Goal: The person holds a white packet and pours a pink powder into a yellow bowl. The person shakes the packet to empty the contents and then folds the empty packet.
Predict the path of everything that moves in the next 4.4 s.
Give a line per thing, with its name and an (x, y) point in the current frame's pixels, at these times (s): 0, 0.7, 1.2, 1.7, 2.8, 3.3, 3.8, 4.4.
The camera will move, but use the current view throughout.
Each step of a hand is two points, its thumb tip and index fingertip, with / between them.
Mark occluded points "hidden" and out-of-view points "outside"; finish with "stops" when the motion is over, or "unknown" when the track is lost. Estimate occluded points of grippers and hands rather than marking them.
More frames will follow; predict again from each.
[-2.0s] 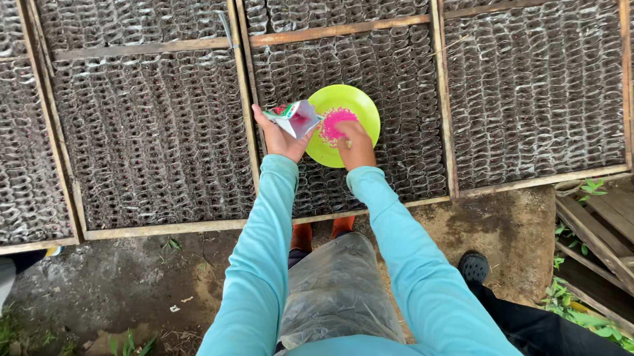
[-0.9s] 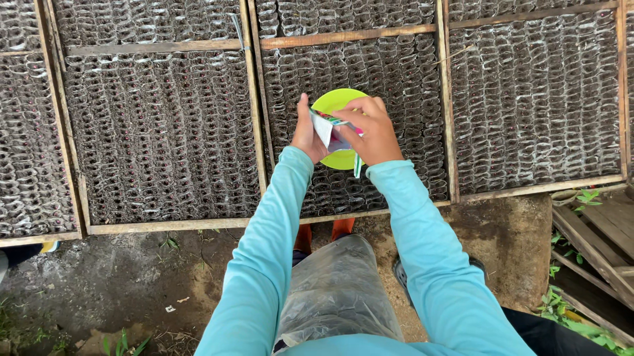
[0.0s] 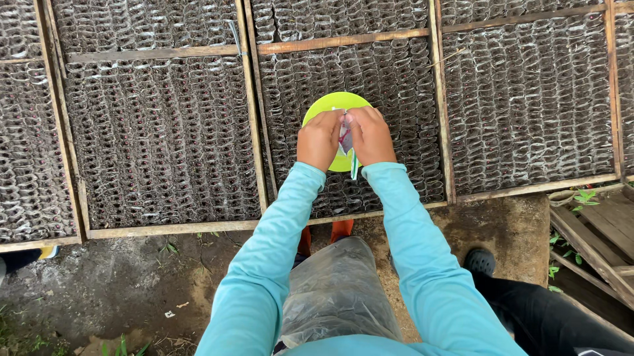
white foil seed packet: (343, 133) (347, 125) (348, 134) (347, 134) (351, 144) (354, 140) (352, 133) (347, 117)
left hand: (344, 122)/(348, 114) (341, 119)/(344, 118) (348, 122)/(345, 125) (345, 120)/(348, 123) (348, 131)/(345, 130) (348, 112)/(348, 121) (346, 106)/(349, 116) (347, 113)/(344, 124)
right hand: (350, 119)/(347, 121) (353, 118)/(349, 116) (356, 116)/(349, 124) (353, 109)/(347, 118) (353, 119)/(360, 128) (354, 107)/(355, 114) (352, 106)/(349, 112) (353, 103)/(349, 105)

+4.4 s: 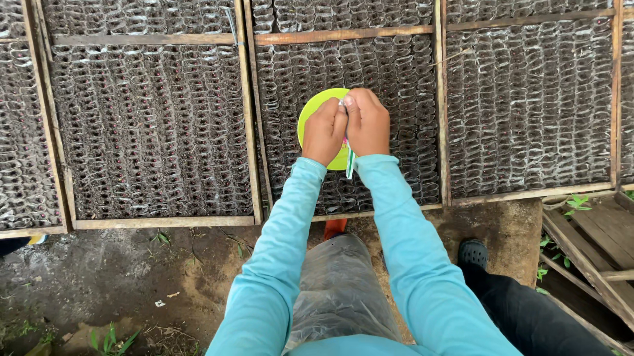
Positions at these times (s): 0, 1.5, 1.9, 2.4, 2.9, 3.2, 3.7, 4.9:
white foil seed packet: (344, 117) (316, 130) (319, 127) (332, 132) (331, 135) (333, 133) (332, 129) (333, 138)
left hand: (344, 112)/(340, 123) (294, 103)/(307, 118) (297, 103)/(315, 106) (320, 109)/(324, 107) (338, 116)/(337, 121) (332, 106)/(340, 116) (312, 102)/(326, 101) (321, 113)/(311, 105)
right hand: (350, 102)/(346, 104) (340, 132)/(338, 110) (313, 167)/(322, 169) (319, 155)/(325, 134) (305, 158)/(319, 131) (315, 162)/(323, 132) (300, 143)/(321, 120) (321, 145)/(314, 142)

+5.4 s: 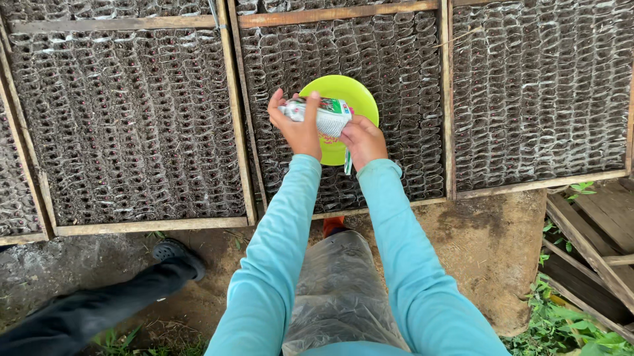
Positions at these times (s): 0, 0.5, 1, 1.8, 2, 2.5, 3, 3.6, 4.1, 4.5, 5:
white foil seed packet: (321, 114) (323, 119) (316, 116) (319, 116) (302, 114) (286, 117) (321, 122) (327, 121) (326, 127) (328, 125) (316, 109)
left hand: (318, 96)/(280, 92) (351, 119)/(308, 101) (345, 117)/(302, 100) (337, 112)/(292, 100) (278, 101)/(272, 108) (246, 103)/(289, 103) (324, 102)/(321, 99) (311, 98)/(320, 91) (318, 106)/(324, 108) (316, 104)/(323, 109) (291, 89)/(296, 94)
right hand: (342, 131)/(342, 120) (347, 120)/(342, 116) (352, 123)/(354, 116) (349, 129)/(348, 115) (356, 131)/(358, 117) (351, 134)/(342, 123) (303, 164)/(320, 168) (298, 161)/(305, 157) (298, 161)/(299, 149) (297, 156)/(296, 136) (318, 159)/(317, 130)

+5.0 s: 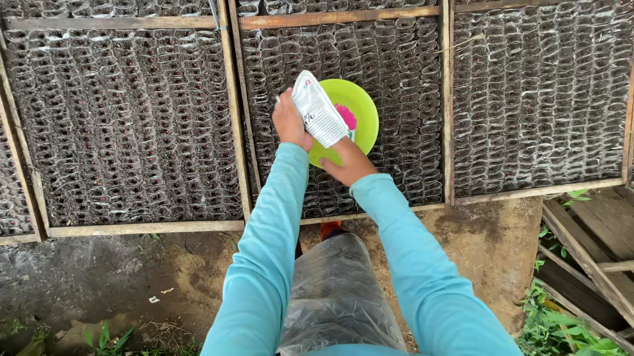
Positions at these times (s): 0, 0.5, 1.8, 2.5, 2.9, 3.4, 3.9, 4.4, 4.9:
white foil seed packet: (317, 111) (334, 120) (325, 112) (283, 111) (282, 108) (317, 115) (323, 117) (316, 99) (324, 104)
left hand: (292, 91)/(297, 95) (328, 108)/(320, 112) (303, 97)/(300, 103) (267, 105)/(286, 96) (275, 100)/(291, 95) (292, 104)/(313, 105) (305, 97)/(311, 99) (285, 79)/(294, 84) (301, 87)/(304, 92)
right hand: (317, 162)/(317, 133) (352, 121)/(347, 116) (367, 118)/(361, 108) (332, 132)/(330, 121) (329, 137)/(322, 127) (302, 150)/(316, 146) (280, 150)/(303, 124) (321, 147)/(326, 141) (347, 117)/(347, 114)

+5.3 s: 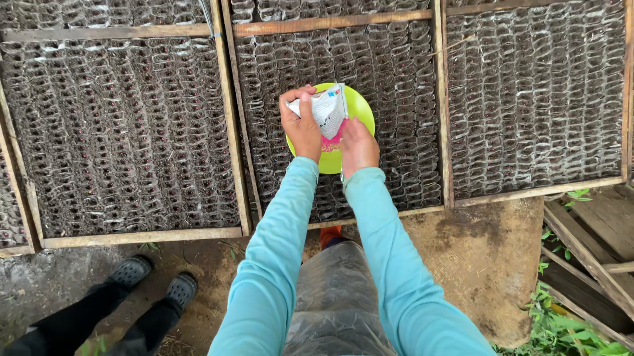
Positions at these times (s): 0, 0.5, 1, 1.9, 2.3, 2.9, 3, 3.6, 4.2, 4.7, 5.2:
white foil seed packet: (325, 110) (324, 112) (309, 109) (314, 126) (317, 126) (333, 138) (335, 146) (337, 130) (323, 132) (329, 127) (327, 122)
left hand: (304, 97)/(305, 101) (302, 97)/(303, 102) (272, 114)/(276, 107) (302, 134)/(318, 122) (293, 129)/(309, 123) (311, 116)/(310, 103) (318, 120)/(324, 111) (291, 93)/(260, 89) (301, 106)/(312, 108) (322, 114)/(306, 116) (312, 107)/(301, 111)
right hand: (355, 119)/(350, 117) (358, 123)/(358, 119) (373, 129)/(372, 123) (374, 123)/(374, 111) (292, 176)/(311, 144) (303, 199)/(316, 133) (302, 201)/(317, 126) (305, 174)/(320, 141) (291, 162)/(304, 134) (364, 129)/(362, 126) (375, 125)/(365, 120)

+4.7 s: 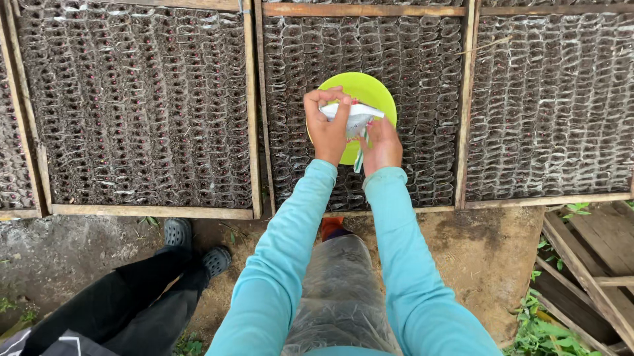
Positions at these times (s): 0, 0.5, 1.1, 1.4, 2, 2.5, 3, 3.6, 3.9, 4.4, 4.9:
white foil seed packet: (353, 116) (351, 111) (314, 103) (329, 112) (354, 113) (350, 111) (332, 88) (341, 104) (356, 103) (374, 108) (274, 59)
torn white and green packet strip: (360, 156) (360, 156) (360, 156) (360, 156) (360, 156) (360, 156) (360, 156) (360, 156) (360, 156) (360, 156) (363, 135)
left hand: (347, 102)/(330, 102) (338, 94)/(326, 96) (298, 95)/(314, 89) (311, 90)/(337, 85) (335, 92)/(340, 96) (324, 79)/(337, 86) (283, 73)/(300, 81) (326, 103)/(345, 105) (345, 112)/(365, 117) (331, 107)/(354, 107) (267, 90)/(269, 96)
right hand: (386, 121)/(382, 119) (398, 118)/(387, 112) (366, 128)/(371, 117) (359, 135)/(356, 115) (322, 141)/(343, 121) (329, 136)/(339, 119) (353, 134)/(357, 135) (362, 114)/(376, 86) (379, 90)/(373, 93) (423, 124)/(411, 116) (359, 146)/(371, 149)

